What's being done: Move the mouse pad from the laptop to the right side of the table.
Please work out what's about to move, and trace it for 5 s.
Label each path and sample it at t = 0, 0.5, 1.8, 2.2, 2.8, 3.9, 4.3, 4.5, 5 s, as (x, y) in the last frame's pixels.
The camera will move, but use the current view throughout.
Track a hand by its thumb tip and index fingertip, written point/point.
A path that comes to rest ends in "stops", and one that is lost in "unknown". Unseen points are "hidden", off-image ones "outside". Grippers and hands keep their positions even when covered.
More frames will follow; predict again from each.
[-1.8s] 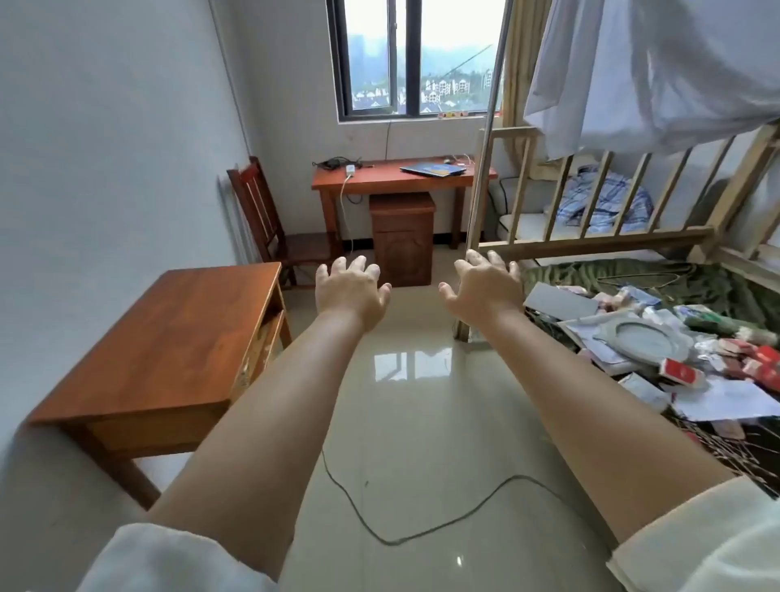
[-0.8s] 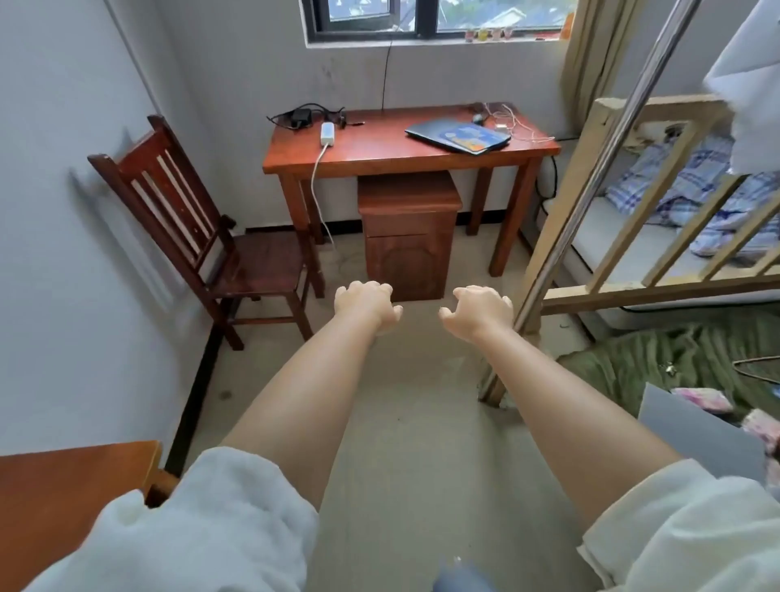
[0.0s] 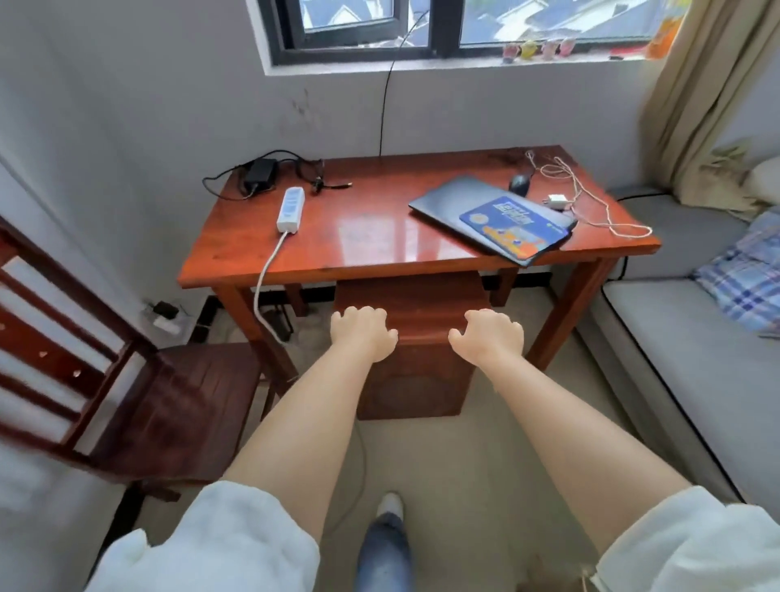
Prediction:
black Dell laptop: (487, 219) (487, 219) (478, 222) (480, 223) (485, 225) (433, 212) (434, 210) stops
left hand: (393, 328)/(377, 320) (444, 217)/(433, 218) (473, 199)/(465, 192) (481, 199)/(477, 188) (493, 199)/(486, 189) (419, 186)/(401, 183) (422, 186)/(405, 184) (421, 184)/(407, 177) (396, 189)/(377, 184)
right hand: (456, 327)/(469, 325) (495, 208)/(505, 214) (522, 201)/(532, 204) (518, 199)/(527, 203) (512, 199)/(520, 201) (436, 178)/(438, 178) (444, 178)/(444, 177) (444, 180)/(445, 177) (460, 181)/(467, 176)

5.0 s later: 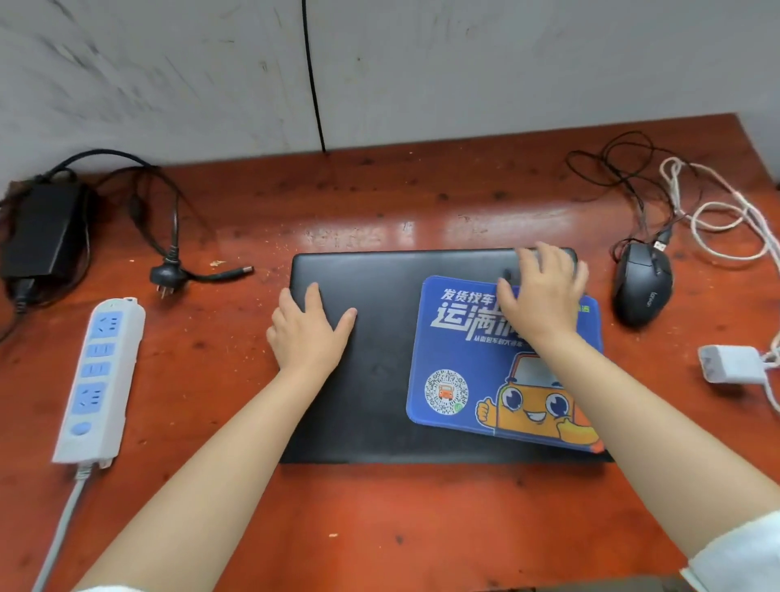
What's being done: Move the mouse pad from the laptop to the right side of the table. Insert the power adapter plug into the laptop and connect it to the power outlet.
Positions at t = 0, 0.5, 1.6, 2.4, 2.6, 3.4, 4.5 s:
blue cartoon mouse pad: (506, 360) (506, 360) (506, 357) (734, 515) (760, 517) (741, 481) (748, 473)
left hand: (348, 306)/(307, 281) (342, 333)/(296, 311) (439, 369)/(415, 336) (653, 514)/(636, 475) (659, 523)/(641, 485) (635, 482)/(607, 450) (456, 335)/(438, 316)
right hand: (505, 282)/(523, 260) (536, 327)/(585, 323) (570, 381)/(596, 354) outside outside outside (551, 292)/(533, 271)

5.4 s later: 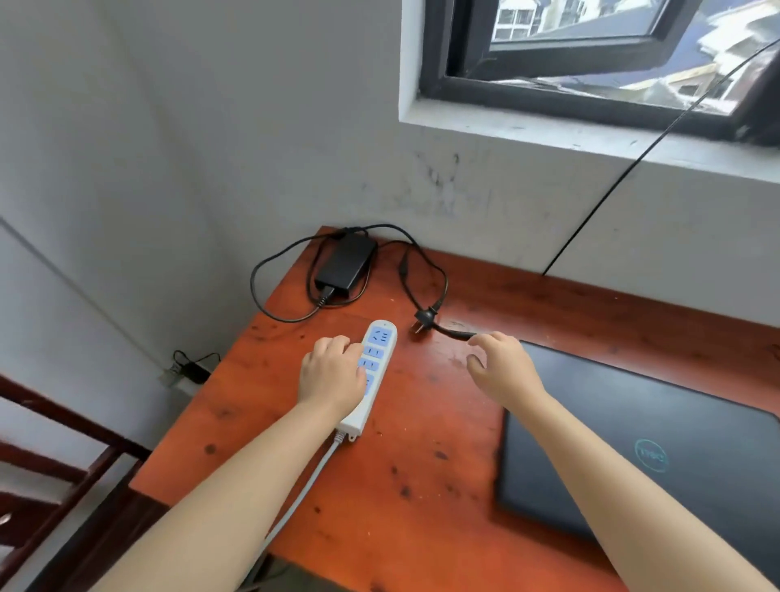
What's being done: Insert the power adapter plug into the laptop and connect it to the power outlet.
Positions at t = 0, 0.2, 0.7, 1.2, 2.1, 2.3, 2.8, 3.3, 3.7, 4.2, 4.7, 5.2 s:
black power adapter barrel connector: (459, 334) (459, 334) (459, 334) (459, 334) (459, 334) (459, 334) (468, 346) (468, 363) (474, 368) (489, 372) (503, 356) (504, 359)
black three-pin power adapter plug: (424, 319) (424, 319) (424, 316) (470, 307) stops
left hand: (357, 361)/(358, 344) (348, 368)/(350, 348) (347, 299)/(351, 286) (364, 290)/(368, 280) (349, 303)/(357, 292) (371, 300)/(378, 292) (424, 330)/(431, 312) (434, 346)/(433, 337) (441, 349)/(429, 345) (471, 364)/(469, 363) (472, 337)/(483, 338) (473, 342)/(487, 341)
right hand: (471, 353)/(467, 339) (482, 358)/(476, 349) (418, 316)/(433, 314) (456, 308)/(467, 288) (477, 318)/(482, 306) (481, 348)/(483, 334) (465, 344)/(465, 341) (479, 364)/(473, 366) (522, 422)/(535, 407) (534, 396)/(542, 379) (536, 370)/(542, 353) (530, 364)/(540, 351)

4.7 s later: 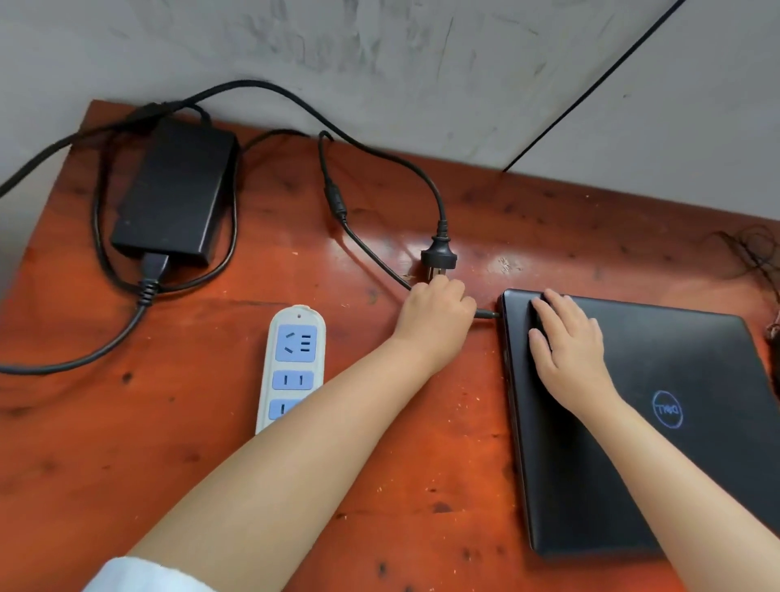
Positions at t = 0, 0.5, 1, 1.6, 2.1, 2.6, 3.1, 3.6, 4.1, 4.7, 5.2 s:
black three-pin power adapter plug: (439, 256) (439, 256) (439, 256) (439, 256) (439, 256) (439, 256) (439, 256) (435, 261) (353, 338) (319, 365) (323, 339)
left hand: (448, 301)/(457, 296) (445, 304)/(459, 296) (448, 302)/(459, 296) (461, 303)/(467, 301) (463, 304)/(466, 304) (463, 301)/(464, 313) (432, 300)/(434, 287) (255, 302)/(252, 270) (226, 342)/(234, 287) (193, 423)/(192, 364) (192, 423)/(191, 367)
right hand: (534, 331)/(535, 301) (534, 329)/(532, 298) (531, 327)/(532, 298) (535, 329)/(532, 298) (534, 331)/(530, 300) (532, 329)/(527, 295) (533, 323)/(530, 301) (432, 222)/(432, 216) (339, 286)/(341, 297) (318, 344)/(319, 345) (338, 325)/(325, 320)

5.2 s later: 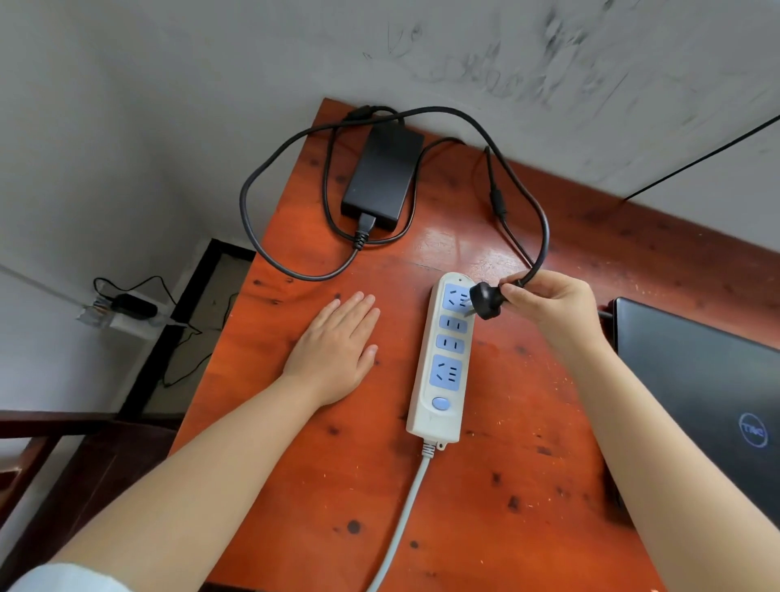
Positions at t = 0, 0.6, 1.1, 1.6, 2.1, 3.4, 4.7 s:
black three-pin power adapter plug: (486, 299) (487, 289) (487, 284) (481, 281) (473, 280) (468, 299) (464, 303)
left hand: (373, 341)/(376, 302) (375, 340)/(378, 298) (371, 342)/(374, 303) (374, 339)/(378, 298) (375, 339)/(378, 298) (377, 367)/(359, 321) (376, 369)/(360, 324)
right hand: (501, 291)/(502, 282) (504, 281)/(507, 273) (502, 277)/(503, 266) (481, 260)/(489, 259) (493, 271)/(486, 270) (467, 271)/(467, 272) (466, 278)/(463, 279)

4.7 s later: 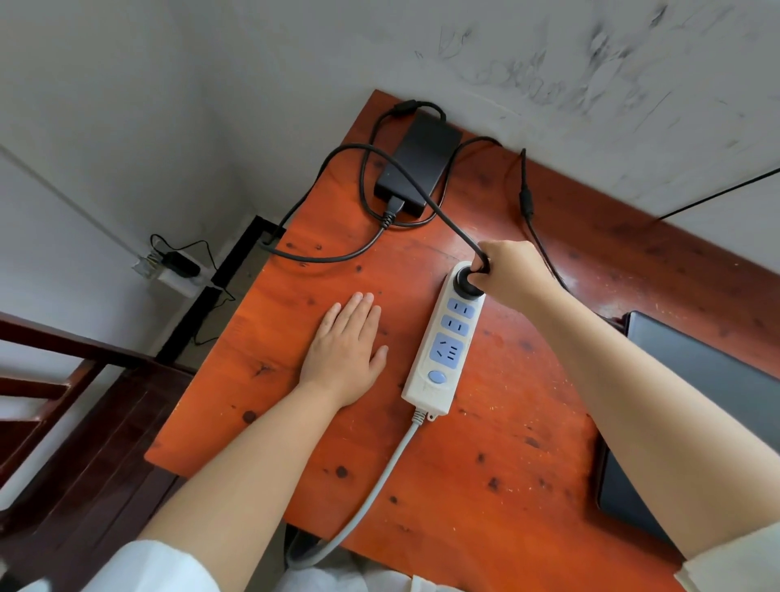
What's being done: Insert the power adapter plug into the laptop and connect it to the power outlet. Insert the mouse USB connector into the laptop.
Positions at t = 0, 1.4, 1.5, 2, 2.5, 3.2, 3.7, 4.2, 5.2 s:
left hand: (383, 339)/(375, 297) outside outside outside outside outside outside outside outside
right hand: (479, 267)/(476, 268) outside outside outside outside outside outside outside outside

